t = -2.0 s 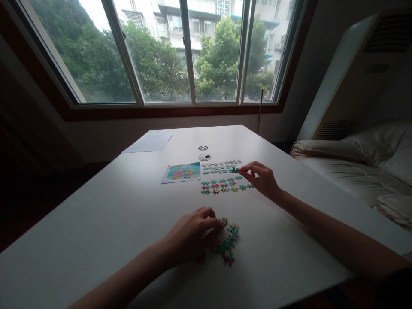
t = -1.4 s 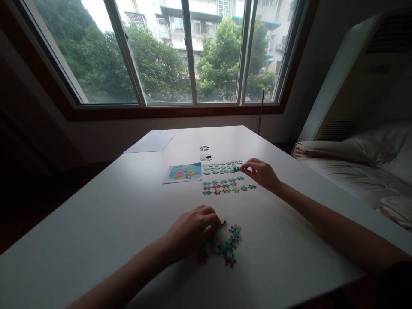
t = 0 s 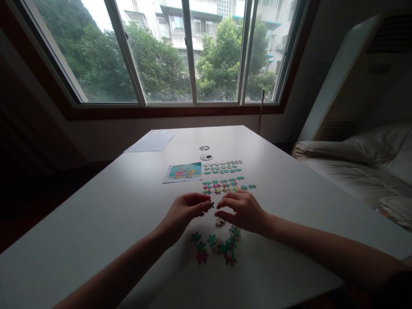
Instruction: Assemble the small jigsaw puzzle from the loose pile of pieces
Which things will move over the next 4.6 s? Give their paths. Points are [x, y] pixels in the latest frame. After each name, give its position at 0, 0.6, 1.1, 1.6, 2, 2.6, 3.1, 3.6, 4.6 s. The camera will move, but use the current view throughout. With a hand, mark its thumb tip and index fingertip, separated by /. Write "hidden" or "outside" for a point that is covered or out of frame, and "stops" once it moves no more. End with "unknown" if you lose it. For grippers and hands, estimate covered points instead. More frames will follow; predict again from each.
green puzzle piece: [211, 204] [214, 206] [234, 178] [235, 177] [242, 165] [236, 165] [240, 167] stops
dark multicolored puzzle piece: hidden hidden hidden hidden [209, 220] [200, 213] [208, 208] [214, 214] [237, 172]
dark puzzle piece with cream back: [220, 222] [220, 222] [220, 222] [220, 222] [220, 222] [220, 222] [220, 222] [220, 222] [211, 224]
left hand: [210, 205]/[211, 200] [213, 207]/[211, 202] [214, 226]/[222, 226] [212, 227]/[217, 227] [209, 224]/[214, 226] [197, 212]/[204, 212] [205, 207]/[205, 204] [211, 211]/[212, 208] [208, 226]/[215, 225]
right hand: [217, 215]/[219, 210] [221, 208]/[220, 206] [241, 181]/[240, 180] [241, 180]/[240, 179] [244, 166]/[245, 166] [239, 166]/[239, 166] [222, 202]/[220, 201] [221, 214]/[219, 213] [245, 175]/[243, 174]

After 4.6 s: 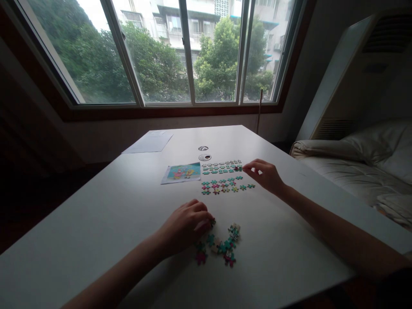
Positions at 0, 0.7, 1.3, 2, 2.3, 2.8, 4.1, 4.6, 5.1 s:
dark multicolored puzzle piece: [238, 168] [242, 182] stops
dark puzzle piece with cream back: [212, 222] [214, 223] [213, 222] [213, 205] [214, 204] [217, 206] [237, 161] [239, 159] [238, 158]
teal puzzle piece: [195, 236] [195, 236] [195, 236] [195, 236] [195, 236] [195, 236] [188, 220] [182, 217] [182, 217]
left hand: [209, 224]/[216, 223] [209, 219]/[213, 223] [209, 221]/[214, 223] [213, 209]/[216, 204] [214, 207]/[212, 204] [216, 211]/[215, 207] [186, 222]/[185, 219] [177, 219]/[177, 215] [176, 219]/[175, 216]
right hand: [246, 171]/[244, 170] [246, 183]/[246, 182] [240, 184]/[240, 185] [226, 207]/[225, 207] [222, 211]/[219, 201] [222, 214]/[218, 204] [241, 164]/[240, 160] stops

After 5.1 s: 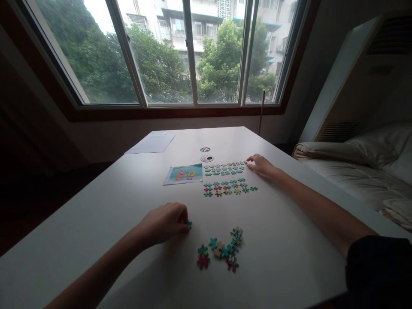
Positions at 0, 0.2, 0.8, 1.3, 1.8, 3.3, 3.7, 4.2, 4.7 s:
teal puzzle piece: [189, 224] [191, 223] [199, 229] [226, 227] [229, 221] [250, 174] [249, 173] [253, 174] [253, 174]
teal puzzle piece: [213, 244] [213, 244] [213, 244] [213, 244] [213, 244] [213, 236] [214, 237] [212, 231] [218, 217]
left hand: [186, 228]/[184, 225] [188, 227]/[188, 223] [197, 234]/[198, 227] [229, 234]/[218, 218] [226, 223]/[217, 216] [213, 240]/[218, 236] [212, 240]/[221, 236] [210, 236]/[213, 233] [225, 221]/[220, 220]
right hand: [248, 165]/[247, 162] [242, 170]/[240, 166] [239, 223]/[232, 218] [233, 238]/[226, 224] [235, 228]/[230, 217] [252, 175]/[252, 174] [252, 174]/[251, 173] [239, 192]/[237, 192] [234, 224]/[231, 218]

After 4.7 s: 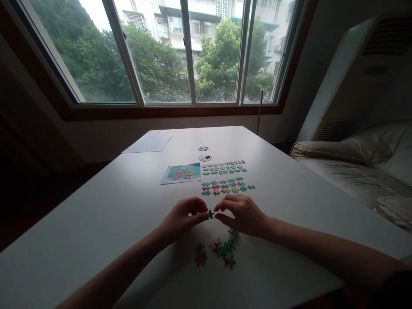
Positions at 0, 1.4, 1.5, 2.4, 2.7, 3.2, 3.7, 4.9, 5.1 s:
teal puzzle piece: [210, 214] [229, 183] [229, 183] [247, 179] [248, 179] [247, 180] hidden [245, 178] [245, 178]
green puzzle piece with cream back: [215, 244] [215, 244] [215, 244] [215, 244] [215, 244] [215, 244] [216, 243] [216, 215] [217, 213]
left hand: [210, 214]/[207, 214] [205, 219]/[205, 220] [205, 219]/[205, 220] [205, 220]/[205, 221] [205, 221]/[205, 222] [205, 220]/[205, 222] [214, 251]/[221, 245] [213, 213]/[211, 215] [213, 213]/[210, 214]
right hand: [218, 218]/[216, 212] [237, 186]/[234, 184] [237, 186]/[234, 184] [251, 179]/[250, 179] [251, 179]/[250, 179] [251, 180]/[250, 180] [239, 189]/[238, 189] [222, 221]/[216, 220] [222, 215]/[218, 221]

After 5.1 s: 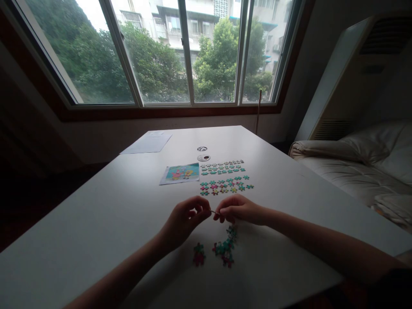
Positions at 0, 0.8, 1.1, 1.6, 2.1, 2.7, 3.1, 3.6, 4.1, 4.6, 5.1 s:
green puzzle piece with cream back: [214, 212] [212, 207] [212, 208] [223, 187] [228, 178] [238, 165] stops
magenta puzzle piece: [199, 258] [199, 258] [199, 258] [199, 258] [197, 251] [194, 243] [192, 238] [195, 212] [204, 208] [207, 211] [230, 182]
green puzzle piece: [198, 248] [198, 248] [198, 248] [198, 248] [201, 246] [193, 239] [196, 236] [199, 232] stops
left hand: [210, 212]/[208, 214] [211, 209]/[209, 213] [211, 208]/[210, 213] [209, 230]/[204, 233] [204, 252]/[198, 246] [188, 245]/[195, 240] [189, 245]/[191, 239] [197, 214]/[197, 212] [205, 210]/[203, 208] [208, 215]/[205, 212] [195, 226]/[198, 228]
right hand: [220, 213]/[216, 220] [216, 213]/[217, 213] [216, 217]/[215, 204] [226, 195]/[225, 185] [231, 184]/[231, 176] [240, 167]/[241, 164] [239, 167]/[239, 164] [235, 166]/[234, 165] [214, 214]/[212, 209] [215, 215]/[213, 214] [237, 185]/[235, 183]

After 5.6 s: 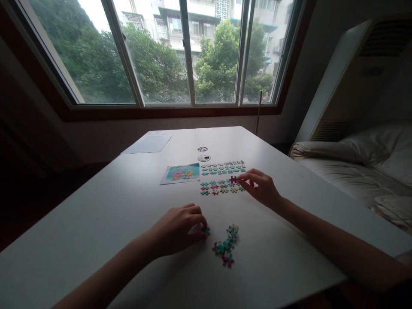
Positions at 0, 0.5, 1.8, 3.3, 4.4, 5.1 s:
magenta puzzle piece: [234, 179] [247, 182] stops
green puzzle piece: [206, 230] [206, 231] [217, 206] hidden [258, 184] [258, 184]
left hand: [205, 236]/[207, 232] [203, 233]/[207, 231] [217, 206]/[212, 212] [211, 228]/[212, 230] [215, 228]/[219, 230] [223, 234]/[223, 237]
right hand: [240, 183]/[239, 181] [248, 182]/[250, 182] [225, 209]/[224, 207] [250, 180]/[250, 180] [242, 235]/[230, 226] [234, 233]/[227, 225]

